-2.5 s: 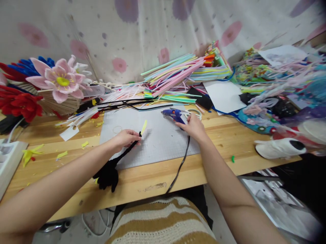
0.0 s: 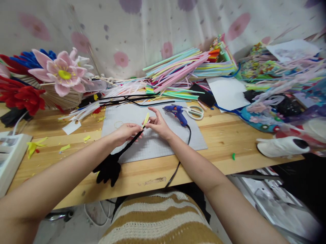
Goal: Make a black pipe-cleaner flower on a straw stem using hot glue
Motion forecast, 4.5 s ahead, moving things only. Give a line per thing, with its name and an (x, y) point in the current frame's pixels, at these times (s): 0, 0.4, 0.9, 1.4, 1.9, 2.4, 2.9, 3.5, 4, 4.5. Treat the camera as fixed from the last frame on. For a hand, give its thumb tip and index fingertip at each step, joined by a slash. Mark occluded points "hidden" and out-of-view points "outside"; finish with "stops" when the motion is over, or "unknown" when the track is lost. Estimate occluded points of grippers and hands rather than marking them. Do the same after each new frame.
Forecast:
black pipe-cleaner flower on straw stem: (115, 159) (115, 159) (116, 158) (116, 158) (119, 162) (123, 157) (125, 157) (127, 153) stops
black pipe cleaner: (148, 105) (148, 105) (148, 105) (148, 105) (148, 105) (148, 105) (144, 104) (139, 117) (149, 126) (149, 111)
left hand: (144, 129)/(143, 131) (145, 129)/(144, 131) (145, 128)/(145, 131) (136, 119)/(135, 121) (120, 107)/(121, 114) (137, 123)/(137, 124) (129, 119)/(132, 124) (123, 122)/(123, 127) (125, 123)/(123, 125) (121, 119)/(121, 124)
right hand: (145, 126)/(148, 109) (143, 124)/(149, 113) (144, 126)/(147, 115) (144, 126)/(149, 118) (143, 126)/(148, 118) (140, 111)/(144, 109) (149, 103)/(145, 102) (143, 118)/(137, 114) (148, 127)/(144, 125) (144, 104)/(146, 109)

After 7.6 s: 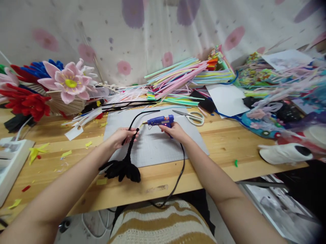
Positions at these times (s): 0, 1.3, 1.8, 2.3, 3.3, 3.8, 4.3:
black pipe-cleaner flower on straw stem: (127, 161) (125, 161) (125, 161) (125, 161) (132, 159) (132, 159) (109, 160)
blue hot glue gun: (162, 121) (156, 124) (157, 123) (160, 121) (182, 119) stops
black pipe cleaner: (138, 115) (138, 116) (138, 116) (138, 116) (100, 77) (170, 92) (165, 99)
left hand: (136, 134)/(138, 130) (134, 133)/(135, 129) (135, 133)/(135, 129) (135, 133)/(136, 129) (119, 103)/(122, 102) (140, 124)/(134, 117) (135, 138)/(138, 136)
right hand: (160, 126)/(162, 130) (153, 129)/(153, 128) (154, 128)/(154, 127) (157, 126)/(158, 126) (176, 110)/(179, 100) (143, 120)/(142, 121) (146, 122)/(146, 123)

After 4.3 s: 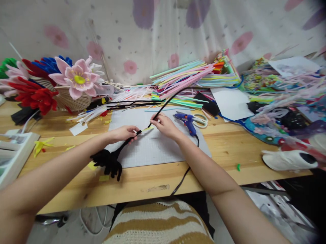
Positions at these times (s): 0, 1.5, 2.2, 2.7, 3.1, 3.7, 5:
black pipe-cleaner flower on straw stem: (113, 157) (135, 120) (138, 118) (147, 113) (148, 107) (150, 111) (143, 97)
black pipe cleaner: (171, 99) (148, 121) (148, 106) (161, 108) (167, 104) (166, 102) (134, 110)
left hand: (139, 137)/(142, 134) (145, 135)/(142, 139) (145, 132)/(143, 135) (147, 129)/(148, 131) (146, 132)/(150, 137) (149, 135)/(152, 137) (146, 127)/(151, 129)
right hand: (151, 121)/(151, 122) (144, 139)/(146, 137) (143, 140)/(145, 135) (144, 135)/(148, 129) (146, 129)/(151, 123) (147, 128)/(151, 122) (141, 116)/(136, 117)

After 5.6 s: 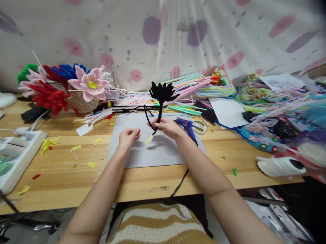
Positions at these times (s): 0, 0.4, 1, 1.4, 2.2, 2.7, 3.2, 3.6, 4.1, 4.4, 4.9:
black pipe-cleaner flower on straw stem: (161, 104) (159, 104) (155, 107) (145, 110) (157, 96) (157, 109) (159, 117) stops
black pipe cleaner: (147, 115) (145, 116) (140, 118) (164, 99) (138, 122) (121, 134) (136, 132) (134, 139) (130, 138) stops
left hand: (141, 128)/(140, 132) (156, 133)/(157, 135) (156, 132)/(156, 134) (153, 128)/(152, 131) (158, 127)/(162, 126) (157, 134)/(156, 139) (144, 142)/(144, 142) (149, 138)/(149, 139) (157, 142)/(151, 130) (156, 140)/(150, 129) (154, 138)/(149, 129)
right hand: (154, 125)/(154, 123) (154, 127)/(152, 124) (145, 127)/(147, 130) (154, 123)/(154, 128) (141, 123)/(139, 128) (143, 132)/(144, 129) (160, 128)/(159, 130) (161, 131)/(161, 132) (159, 140)/(155, 142) stops

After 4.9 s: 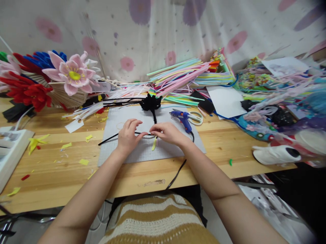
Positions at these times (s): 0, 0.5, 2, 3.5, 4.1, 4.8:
black pipe-cleaner flower on straw stem: (153, 111) (153, 111) (120, 110) (110, 121) (103, 140) (80, 134)
black pipe cleaner: (119, 134) (118, 134) (137, 137) (163, 99) (142, 110) (157, 115)
left hand: (147, 133)/(142, 123) (146, 132)/(143, 123) (154, 117)/(152, 117) (148, 119)/(147, 125) (135, 118)/(135, 122) (119, 120)/(120, 122)
right hand: (153, 133)/(149, 134) (149, 134)/(148, 135) (171, 129)/(169, 126) (148, 111)/(150, 116) (139, 117)/(137, 100) (126, 125)/(131, 128)

